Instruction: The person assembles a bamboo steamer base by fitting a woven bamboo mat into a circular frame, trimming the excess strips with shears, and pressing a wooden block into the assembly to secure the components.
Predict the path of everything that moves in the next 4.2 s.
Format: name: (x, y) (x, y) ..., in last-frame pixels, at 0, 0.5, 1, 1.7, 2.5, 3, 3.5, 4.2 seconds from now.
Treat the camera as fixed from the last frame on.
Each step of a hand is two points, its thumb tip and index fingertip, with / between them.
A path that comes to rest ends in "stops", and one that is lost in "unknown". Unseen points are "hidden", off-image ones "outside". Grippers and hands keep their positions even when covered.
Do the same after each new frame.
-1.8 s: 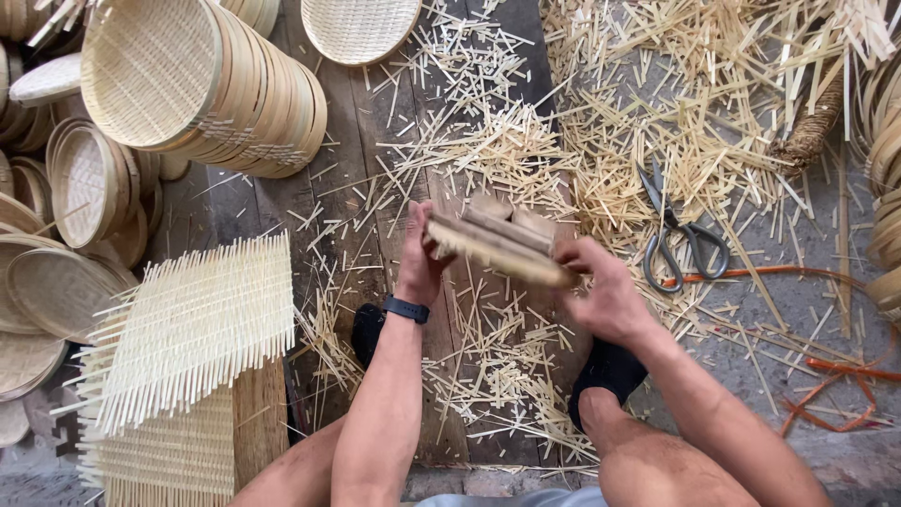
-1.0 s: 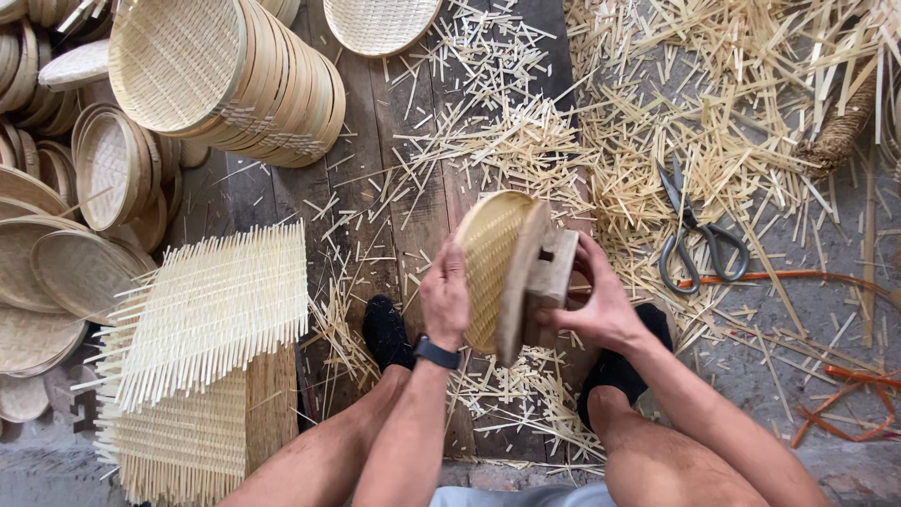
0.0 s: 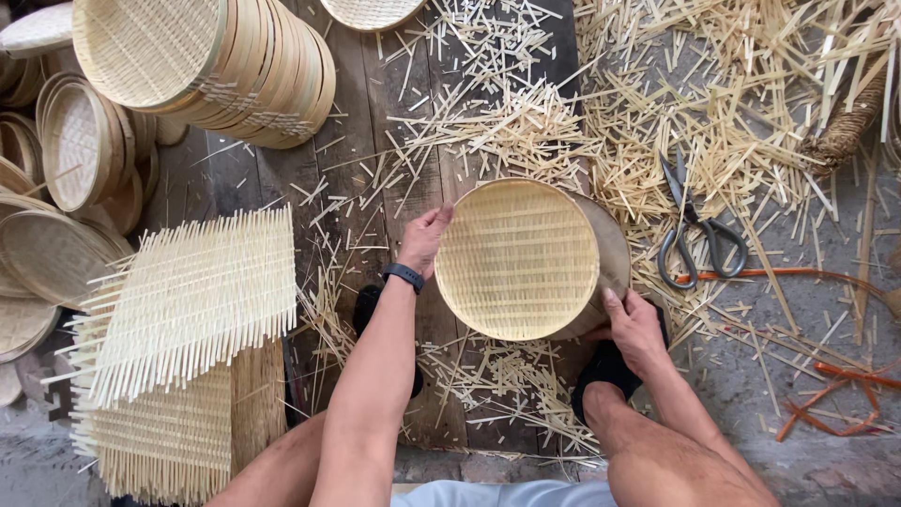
round woven bamboo tray: (517, 259) (523, 257) (528, 246) outside (95, 6) (138, 20) stops
round wooden mold with block handle: (598, 268) (613, 272) (613, 272) (613, 272) (613, 272) (551, 261) hidden hidden
woven bamboo mat: (201, 301) (201, 301) (201, 301) (201, 301) (201, 301) (191, 296) (494, 229) (511, 240)
left hand: (447, 205)/(456, 209) (445, 252)/(450, 245) (601, 299)/(585, 253) (215, 88)/(235, 70) (204, 95)/(179, 64) (289, 279)/(279, 278) (458, 310)/(469, 284) (436, 255)/(429, 241)
right hand: (609, 288)/(601, 285) (625, 298)/(630, 295) (627, 296)/(631, 294) (630, 298)/(632, 294) (631, 297)/(636, 291) (615, 282)/(618, 296) (619, 246)/(589, 259) (586, 241)/(592, 232)

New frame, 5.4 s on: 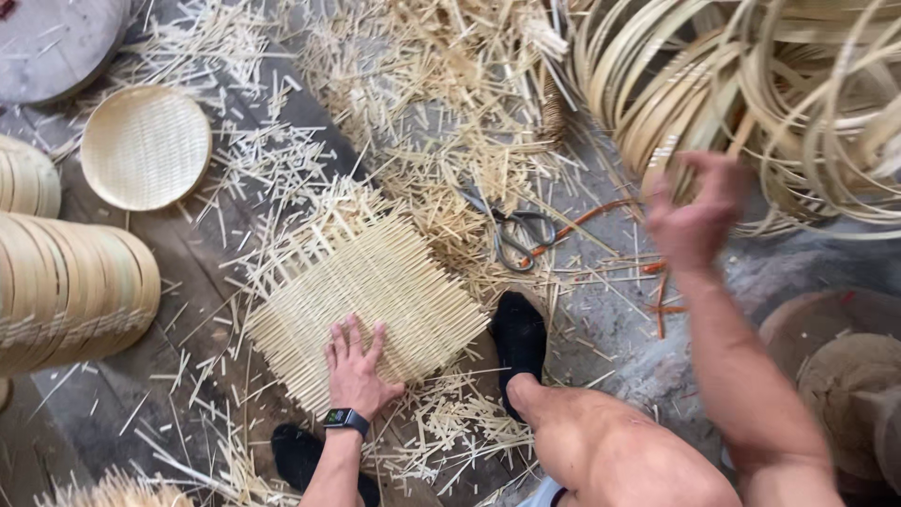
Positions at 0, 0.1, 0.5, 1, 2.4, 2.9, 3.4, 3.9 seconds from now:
thin bamboo hoop: hidden hidden (892, 135) (514, 469) (333, 379) (350, 384) (330, 339) (294, 322)
left hand: (405, 386)/(383, 321) (405, 385)/(381, 319) (401, 351)/(360, 298) (325, 407)/(381, 374) (156, 389)/(202, 381) (196, 364)/(225, 390) (181, 370)/(218, 378) (173, 378)/(211, 366)
right hand: (664, 178)/(686, 167) (770, 176)/(801, 160) (870, 165)/(867, 158) (462, 324)/(442, 314) (351, 246)/(348, 248) (374, 255)/(387, 286) (395, 223)/(382, 266) (388, 254)/(372, 277)

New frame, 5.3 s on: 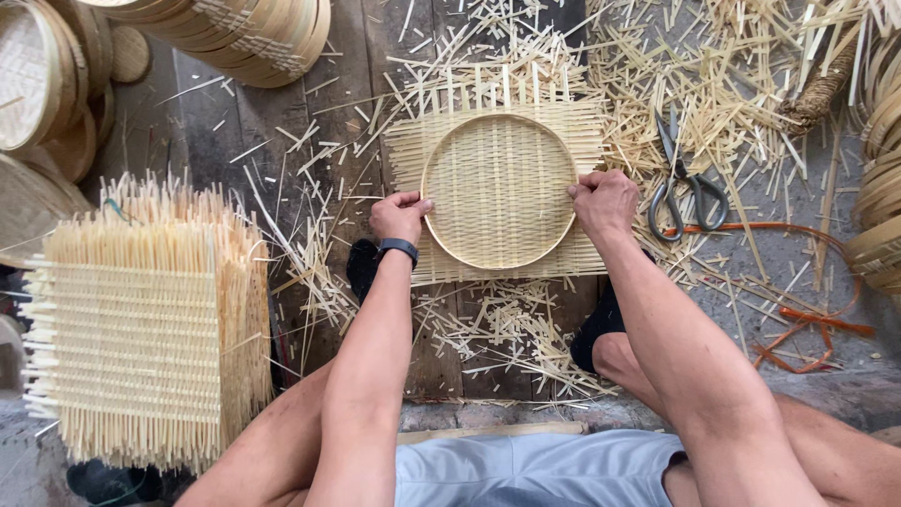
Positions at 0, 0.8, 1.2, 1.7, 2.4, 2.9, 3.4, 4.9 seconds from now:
woven bamboo mat: (498, 190) (498, 190) (498, 190) (503, 173) (500, 169) (496, 182) (495, 193) (517, 198)
large metal shears: (679, 172) (679, 172) (679, 172) (679, 172) (679, 172) (679, 172) (679, 172) (645, 202)
left hand: (429, 203)/(417, 193) (429, 204)/(421, 203) (427, 208)/(418, 206) (495, 122)/(492, 109) (493, 116)/(488, 122) (494, 119)/(477, 140) (445, 139)/(440, 166) (539, 214)/(479, 160)
right hand: (572, 188)/(581, 179) (574, 193)/(583, 186) (572, 196)/(581, 189) (467, 263)/(461, 222) (512, 115)/(506, 111) (525, 121)/(540, 139) (536, 124)/(533, 159) (640, 236)/(649, 234)

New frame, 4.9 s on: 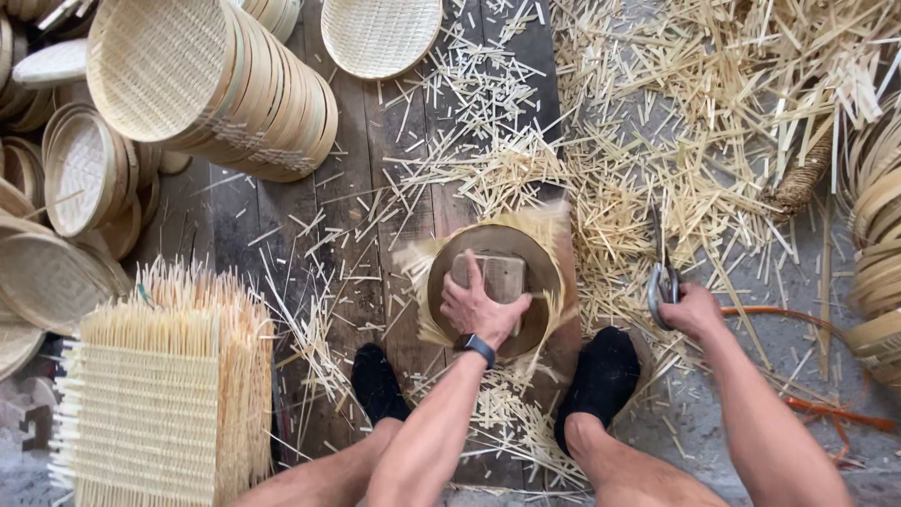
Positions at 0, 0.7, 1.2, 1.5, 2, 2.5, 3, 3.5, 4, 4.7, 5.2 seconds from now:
round wooden mold with block handle: (494, 289) (509, 285) (517, 290) (513, 292) (510, 296) (514, 304) (509, 305) (509, 305) (500, 306) (506, 306) (504, 313)
woven bamboo mat: (494, 292) (508, 288) (517, 293) (513, 295) (510, 299) (514, 305) (509, 306) (509, 306) (500, 307) stops
thin bamboo hoop: (494, 289) (509, 287) (517, 290) (513, 292) (510, 296) (514, 304) (509, 305) (509, 305) (500, 306) (506, 306) (504, 313)
large metal shears: (662, 270) (595, 272) (588, 258) (600, 264) (590, 264) (583, 261) (579, 265) (580, 267) (583, 270) (576, 266) (562, 274)
left hand: (530, 296)/(466, 244) (553, 305)/(496, 244) (546, 322)/(520, 251) (531, 335)/(533, 260) (549, 291)/(483, 253) (548, 327)/(514, 258) (524, 349)/(529, 273) (539, 342)/(509, 256) (514, 357)/(523, 269) (528, 342)/(519, 267) (504, 359)/(535, 290)
right hand: (658, 307)/(671, 303) (600, 296)/(634, 277) (604, 279)/(627, 257) (611, 282)/(640, 271) (604, 289)/(628, 259) (598, 281)/(622, 260) (594, 289)/(615, 257) (599, 273)/(618, 261) (596, 281)/(620, 278) (592, 291)/(615, 260) (595, 278)/(603, 263)

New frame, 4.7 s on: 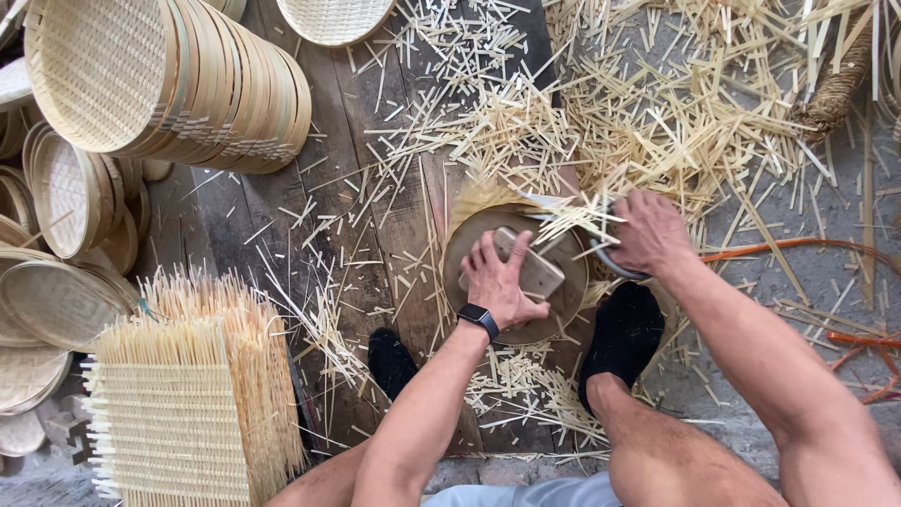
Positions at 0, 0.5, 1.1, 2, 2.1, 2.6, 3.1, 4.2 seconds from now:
round wooden mold with block handle: (515, 272) (513, 279) (513, 276) (505, 278) (503, 279) (504, 283) (504, 285) (518, 292)
thin bamboo hoop: (515, 272) (513, 279) (513, 276) (505, 278) (503, 279) (504, 283) (504, 285) (524, 288)
large metal shears: (587, 220) (574, 230) (590, 227) (593, 233) (604, 235) (584, 228) (678, 274) (663, 181)
left hand: (543, 306)/(524, 228) (519, 327)/(544, 251) (546, 312)/(510, 230) (506, 332)/(534, 257) (504, 332)/(533, 260) (495, 342)/(541, 274) (504, 335)/(538, 276) (537, 232)/(519, 222)
right hand: (608, 245)/(630, 208) (609, 230)/(617, 213) (620, 244)/(636, 223) (613, 243)/(632, 236) (614, 244)/(637, 233) (614, 237)/(626, 228) (683, 295)/(702, 290) (577, 267)/(585, 266)

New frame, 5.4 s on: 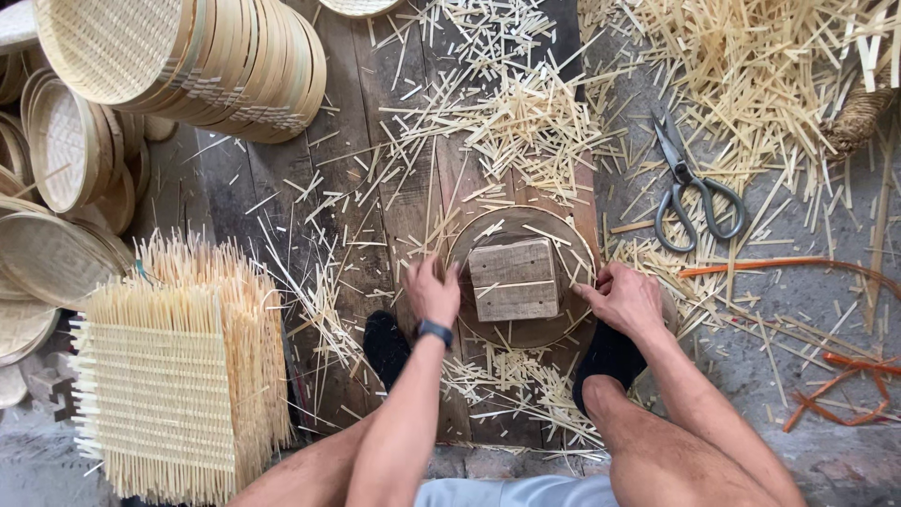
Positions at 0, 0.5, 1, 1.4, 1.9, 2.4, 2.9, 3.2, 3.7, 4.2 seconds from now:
round wooden mold with block handle: (518, 277) (520, 244) (519, 245) (548, 222) (561, 216) (575, 217) (565, 245) (569, 234) (609, 245) (609, 245)
woven bamboo mat: hidden hidden hidden (534, 200) (545, 194) (559, 186) (431, 212) (468, 229) (519, 231) (536, 196)
thin bamboo hoop: (521, 276) (521, 244) (521, 245) (538, 209) (549, 203) (562, 193) (431, 212) (468, 229) (519, 231) (536, 196)
left hand: (454, 268)/(436, 260) (484, 299)/(475, 288) (481, 301)/(457, 293) (487, 273)/(478, 226) (510, 226)/(493, 193) (510, 214)/(507, 183) (336, 192)/(361, 202) (381, 196)/(397, 197) (531, 215)/(509, 192) (491, 271)/(504, 257)
right hand: (577, 291)/(603, 284) (588, 272)/(589, 270) (583, 268)/(607, 258) (551, 250)/(609, 207) (549, 240)/(614, 200) (573, 255)/(621, 203) (612, 265)/(576, 244) (611, 255)/(583, 251) (611, 290)/(614, 286) (615, 287)/(617, 284)

